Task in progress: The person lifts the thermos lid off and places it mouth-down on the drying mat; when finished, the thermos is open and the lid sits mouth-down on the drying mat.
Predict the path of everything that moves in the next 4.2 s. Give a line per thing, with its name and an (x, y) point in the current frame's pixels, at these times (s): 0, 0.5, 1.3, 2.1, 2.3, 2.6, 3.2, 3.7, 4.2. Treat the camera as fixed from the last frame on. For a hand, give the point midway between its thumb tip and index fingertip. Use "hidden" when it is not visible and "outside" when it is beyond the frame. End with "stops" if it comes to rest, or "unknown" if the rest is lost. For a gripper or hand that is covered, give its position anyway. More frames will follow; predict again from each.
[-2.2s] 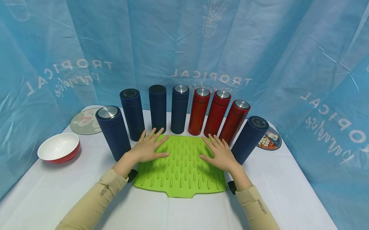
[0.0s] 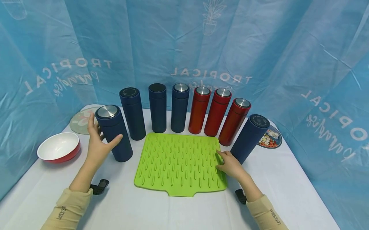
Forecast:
navy thermos body: (118, 138) (117, 137) (124, 140) (142, 140) (143, 142) (145, 144) (151, 146) (157, 144) (159, 143)
navy thermos lid with silver top: (108, 114) (108, 115) (122, 119) (160, 130) (165, 133) (170, 137) (179, 145) (187, 144) (190, 144)
left hand: (104, 124) (112, 129) (121, 134) (144, 138) (148, 139) (153, 143) (161, 146) (167, 144) (171, 145)
right hand: (212, 157) (211, 159) (209, 158) (209, 157) (209, 157) (210, 157) (200, 135) (187, 133) (185, 136)

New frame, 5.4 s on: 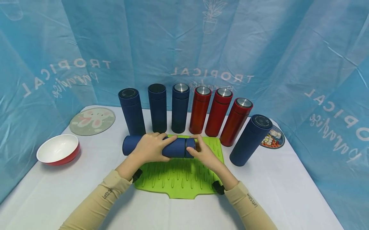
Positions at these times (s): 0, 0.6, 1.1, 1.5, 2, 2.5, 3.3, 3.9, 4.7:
right hand: (184, 142) (184, 148) (184, 150) (191, 135) (188, 142) (188, 145) (190, 139) (187, 144) (190, 140)

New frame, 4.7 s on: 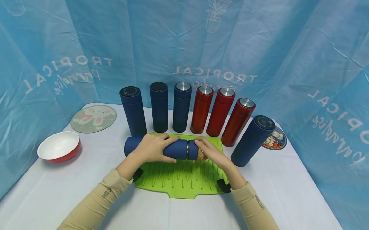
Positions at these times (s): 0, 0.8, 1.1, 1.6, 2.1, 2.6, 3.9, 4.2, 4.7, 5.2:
navy thermos body: (160, 148) (159, 147) (159, 148) (158, 148) (159, 147) (159, 147) (155, 147) (153, 146) (144, 139) (128, 137)
navy thermos lid with silver top: (193, 149) (193, 149) (193, 149) (192, 149) (194, 150) (194, 150) (198, 146) stops
left hand: (174, 149) (173, 148) (174, 149) (172, 148) (173, 149) (173, 149) (169, 147) (165, 145) (149, 135) (128, 127)

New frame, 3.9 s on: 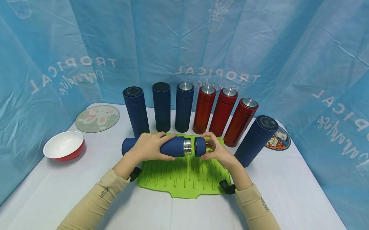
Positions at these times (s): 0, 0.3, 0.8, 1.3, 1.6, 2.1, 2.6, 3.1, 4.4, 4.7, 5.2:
navy thermos body: (157, 147) (155, 145) (147, 139) (131, 136) (125, 137) (117, 136) stops
navy thermos lid with silver top: (200, 146) (200, 143) (201, 143) (201, 144) (200, 144) (200, 145) (200, 145) (201, 145) (180, 139) (173, 137) (166, 135)
left hand: (172, 147) (168, 145) (152, 135) (130, 127) (121, 126) (110, 125) stops
right hand: (197, 146) (197, 141) (198, 140) (198, 141) (197, 141) (197, 142) (197, 142) (197, 142) (177, 136) (168, 134) (161, 132)

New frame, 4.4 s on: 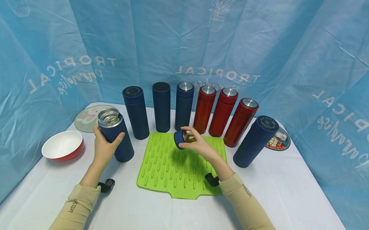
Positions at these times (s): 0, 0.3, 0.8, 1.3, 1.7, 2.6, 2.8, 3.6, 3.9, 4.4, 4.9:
navy thermos lid with silver top: (180, 139) (173, 137) (166, 135) (160, 135) (158, 136) (157, 138) stops
right hand: (177, 136) (168, 134) (161, 132) (155, 133) (154, 134) (153, 137) (152, 137) (154, 131) (158, 129) (167, 128) (181, 127)

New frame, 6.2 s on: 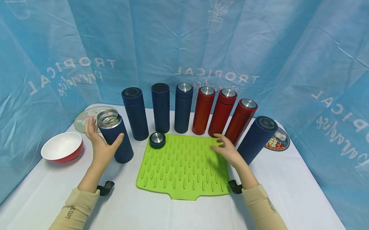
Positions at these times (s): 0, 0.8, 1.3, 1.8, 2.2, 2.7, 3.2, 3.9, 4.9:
navy thermos with black display top: (135, 114) (135, 114) (135, 114) (135, 114) (135, 114) (136, 112) (136, 112) (138, 111) (158, 113)
left hand: (105, 125) (141, 131) (144, 124) (140, 115) (133, 110) (132, 107) (132, 108) (135, 107) (155, 108)
right hand: (208, 140) (213, 146) (214, 149) (212, 155) (212, 158) stops

